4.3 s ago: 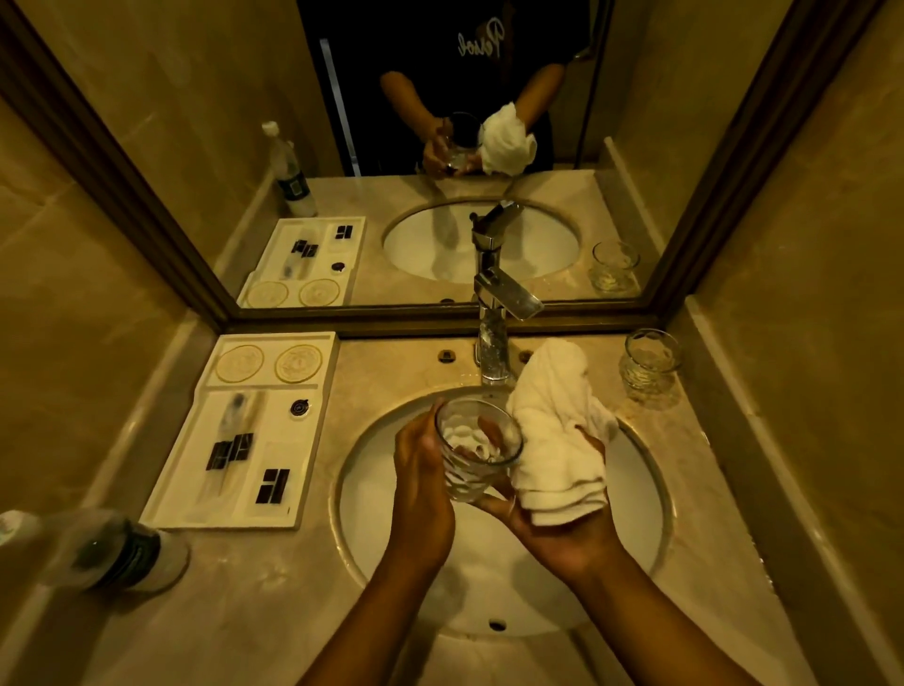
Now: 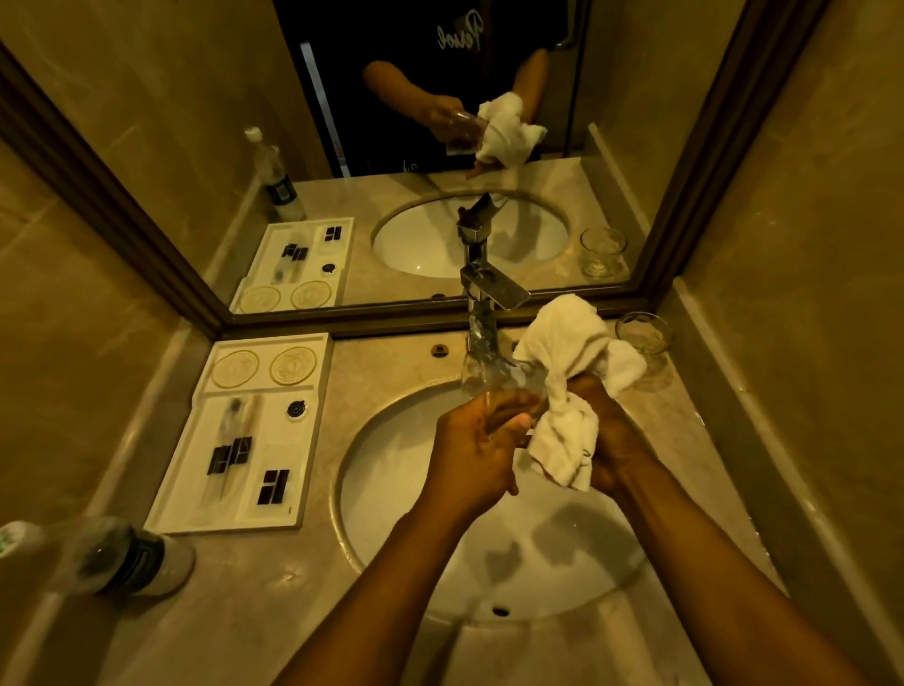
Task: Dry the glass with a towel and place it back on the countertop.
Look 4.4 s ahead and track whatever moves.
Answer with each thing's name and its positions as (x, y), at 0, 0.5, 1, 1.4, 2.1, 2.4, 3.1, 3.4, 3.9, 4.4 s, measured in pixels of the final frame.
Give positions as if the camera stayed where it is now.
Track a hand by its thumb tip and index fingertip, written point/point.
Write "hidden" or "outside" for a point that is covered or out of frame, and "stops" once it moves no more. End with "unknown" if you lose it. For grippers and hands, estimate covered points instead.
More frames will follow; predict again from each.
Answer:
clear drinking glass: (504, 389) (547, 435) (578, 415) (593, 371) (582, 331) stops
white hand towel: hidden hidden (663, 427) (698, 428) (685, 425) (684, 427) (668, 455) (667, 544) (727, 639) (728, 649)
left hand: (521, 416)/(532, 399) (554, 450)/(554, 451) (612, 411)/(589, 413) (618, 394)/(577, 368) (599, 354)/(561, 325) (597, 358)/(557, 328) (615, 412)/(623, 434) (629, 508)/(623, 493) (678, 610)/(662, 578) (690, 659)/(699, 594)

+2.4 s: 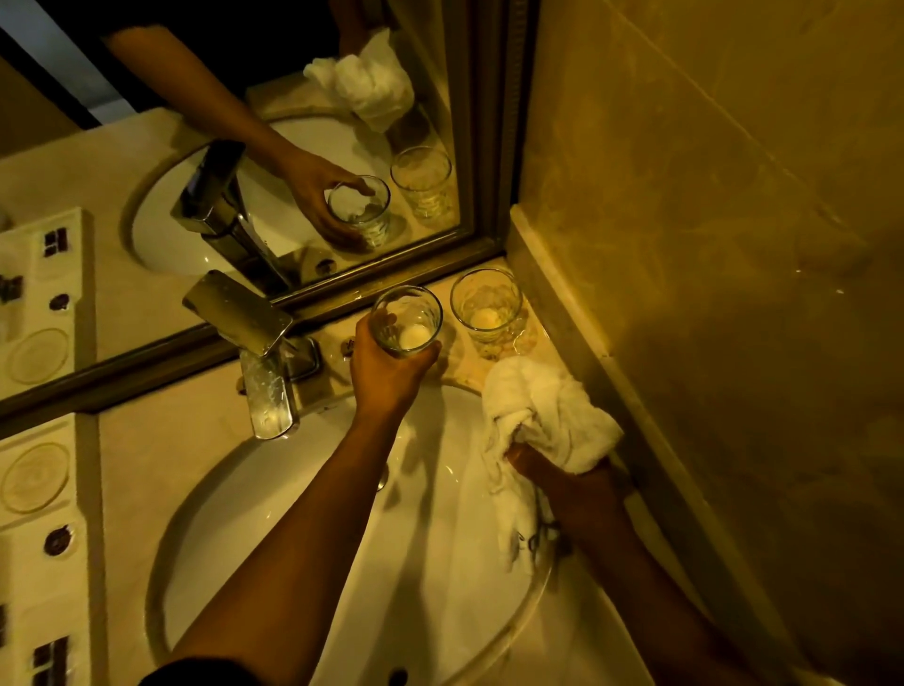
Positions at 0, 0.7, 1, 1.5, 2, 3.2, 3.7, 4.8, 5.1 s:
clear drinking glass: (408, 324) (409, 327) (409, 327) (409, 327) (409, 327) (408, 323) (406, 343) outside outside
clear drinking glass: (489, 311) (489, 311) (489, 311) (489, 311) (489, 311) (484, 307) (477, 327) (76, 601) outside
white hand towel: (540, 436) (514, 509) (531, 628) outside outside (571, 635) (571, 635) (571, 635) hidden
left hand: (439, 343)/(384, 313) (447, 453)/(477, 454) (491, 566)/(487, 534) (567, 656)/(551, 604) outside/(592, 609) (438, 350)/(362, 305) (440, 370)/(373, 328) (22, 627)/outside outside
right hand: (507, 448)/(537, 412) (501, 534)/(528, 473) (581, 591)/(570, 569) (686, 647)/(698, 621) (614, 642)/(645, 582) (456, 335)/(522, 286) (448, 358)/(506, 304) (81, 647)/(132, 527) outside/(40, 491)

